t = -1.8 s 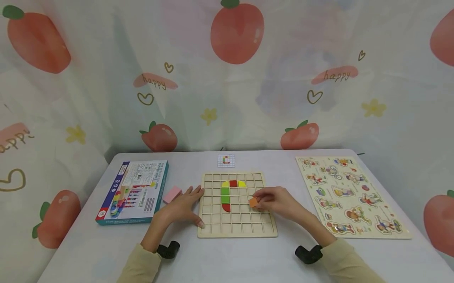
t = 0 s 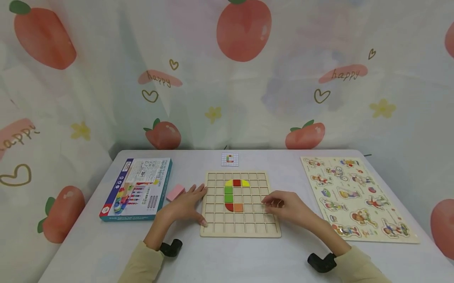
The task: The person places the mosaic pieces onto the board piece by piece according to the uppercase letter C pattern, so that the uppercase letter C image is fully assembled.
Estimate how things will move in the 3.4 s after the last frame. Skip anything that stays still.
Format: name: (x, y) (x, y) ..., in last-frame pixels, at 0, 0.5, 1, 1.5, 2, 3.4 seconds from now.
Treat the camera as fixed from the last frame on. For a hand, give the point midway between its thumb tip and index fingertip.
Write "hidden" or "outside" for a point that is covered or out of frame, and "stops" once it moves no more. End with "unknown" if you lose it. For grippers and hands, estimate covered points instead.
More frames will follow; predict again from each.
red quarter-circle mosaic tile: (312, 217) (312, 216) (312, 216) (311, 215) (293, 209) (251, 207)
right hand: (272, 206) (298, 207) (317, 211) (316, 217) (301, 207) (257, 204)

